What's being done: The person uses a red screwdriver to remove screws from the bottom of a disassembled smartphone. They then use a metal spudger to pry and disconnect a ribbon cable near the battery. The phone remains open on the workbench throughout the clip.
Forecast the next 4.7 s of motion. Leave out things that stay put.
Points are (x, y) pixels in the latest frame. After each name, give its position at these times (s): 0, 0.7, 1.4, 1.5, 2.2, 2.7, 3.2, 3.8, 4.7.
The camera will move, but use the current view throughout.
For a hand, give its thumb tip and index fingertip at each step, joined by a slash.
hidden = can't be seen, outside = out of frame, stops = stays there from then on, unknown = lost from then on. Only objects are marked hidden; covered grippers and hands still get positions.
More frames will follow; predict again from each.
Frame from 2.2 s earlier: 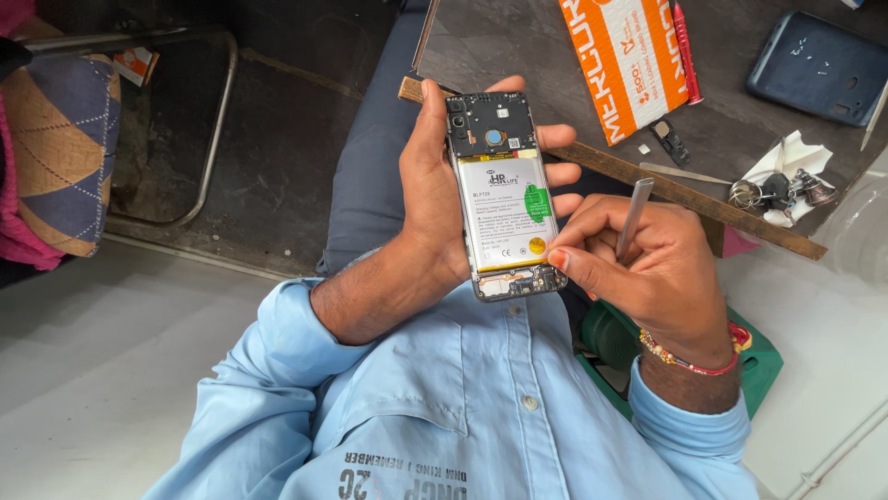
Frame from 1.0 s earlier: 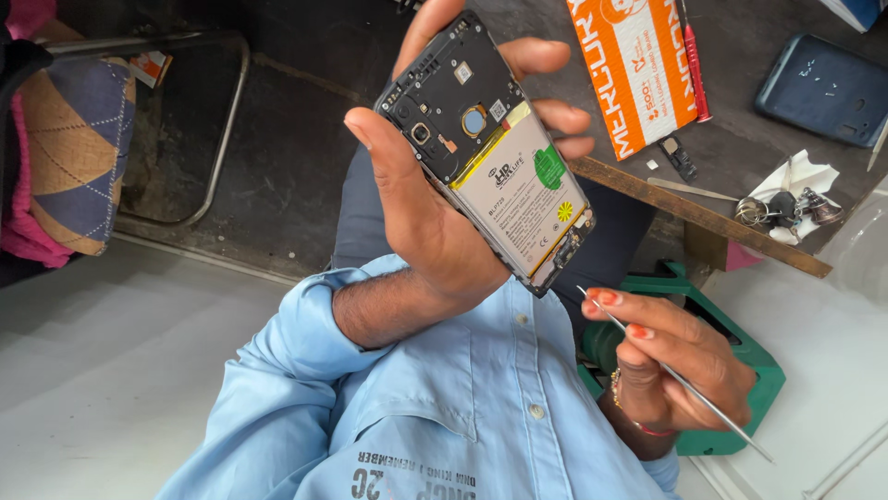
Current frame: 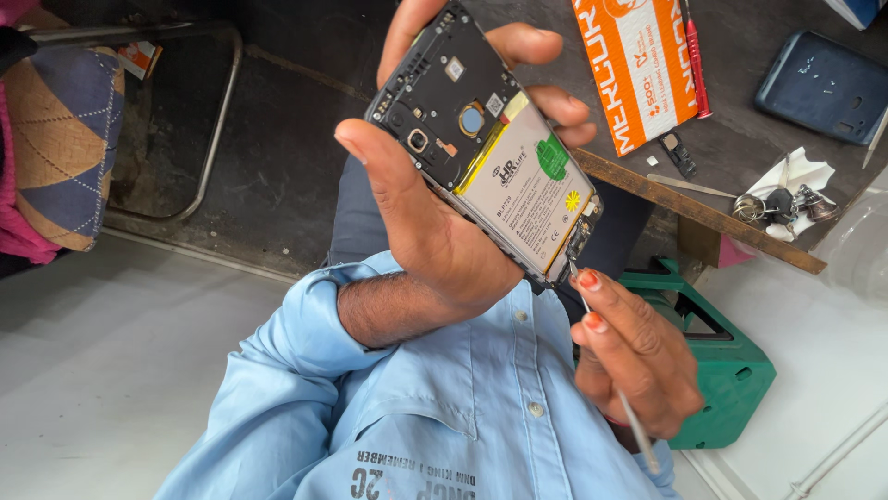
opened smartphone with exposed battery: (488, 149) (486, 144) (484, 148) (483, 147) (487, 146) (498, 161) (504, 179) (529, 182) (511, 188)
metal spudger: (615, 372) (581, 343) (571, 337) (567, 336) (574, 348) (591, 381) (645, 393) (750, 385) (729, 402)
left hand: (338, 148)/(447, 43) (328, 158)/(419, 34) (327, 190)/(402, 50) (327, 189)/(403, 51) (316, 110)/(428, 14) (353, 81)/(465, 16) (385, 72)/(503, 34) (407, 64)/(543, 15) (344, 122)/(494, 25)
right hand: (579, 314)/(597, 311) (575, 292)/(575, 289) (571, 280)/(572, 273) (570, 277)/(571, 270) (560, 305)/(559, 298) (559, 327)/(567, 327) (612, 341)/(628, 340) (695, 356)/(713, 329) (659, 330)/(704, 321)

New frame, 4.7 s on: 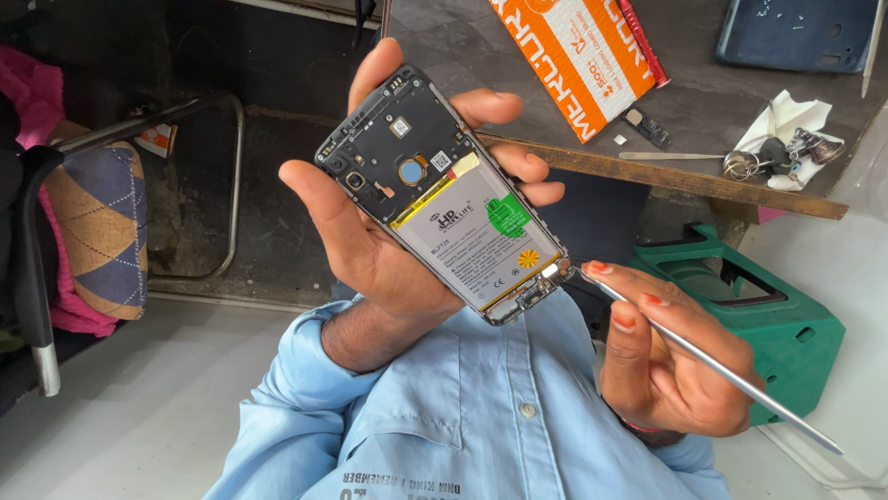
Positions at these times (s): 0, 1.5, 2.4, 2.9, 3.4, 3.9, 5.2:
opened smartphone with exposed battery: (445, 196) (476, 188) (483, 190) (482, 193) (485, 198) (488, 200) (474, 191)
metal spudger: (708, 361) (663, 214) (629, 217) (726, 259) (681, 391) (664, 400) (595, 377)
left hand: (275, 176)/(388, 56) (346, 128)/(474, 70) (371, 95)/(489, 55) (376, 98)/(480, 64) (385, 102)/(486, 68) (385, 104)/(488, 69) (358, 109)/(455, 61)
right hand: (629, 300)/(669, 284) (607, 245)/(613, 225) (606, 241)/(603, 240) (645, 259)/(653, 252) (606, 338)/(634, 325) (595, 341)/(619, 334) (557, 332)/(574, 329)

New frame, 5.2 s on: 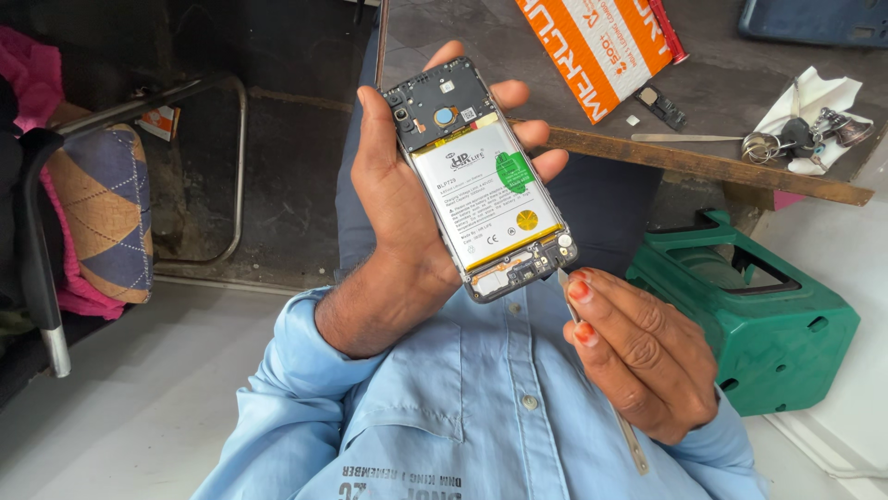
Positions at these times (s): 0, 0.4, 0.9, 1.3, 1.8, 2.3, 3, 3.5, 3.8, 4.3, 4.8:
opened smartphone with exposed battery: (479, 179) (481, 180) (473, 177) (485, 185) (484, 184) (497, 188) (539, 145) (568, 80) (567, 57) (567, 37) (585, 16)
metal spudger: (602, 372) (599, 355) (629, 380) (586, 332) (593, 335) (603, 331) (736, 262) (652, 175) (640, 134) (643, 101) (648, 73)
left hand: (357, 93)/(459, 42) (356, 98)/(456, 44) (342, 96)/(445, 42) (362, 105)/(456, 48) (360, 105)/(455, 51) (368, 106)/(465, 49) (449, 54)/(547, 8) (497, 0)/outside outside outside outside
right hand: (563, 325)/(581, 323) (567, 312)/(581, 314) (583, 309)/(598, 309) (563, 300)/(573, 307) (568, 301)/(584, 307) (578, 288)/(585, 295) (712, 213)/(736, 197) (563, 175)/(664, 82) (541, 161)/(627, 56) (557, 139)/(638, 16) (576, 110)/outside

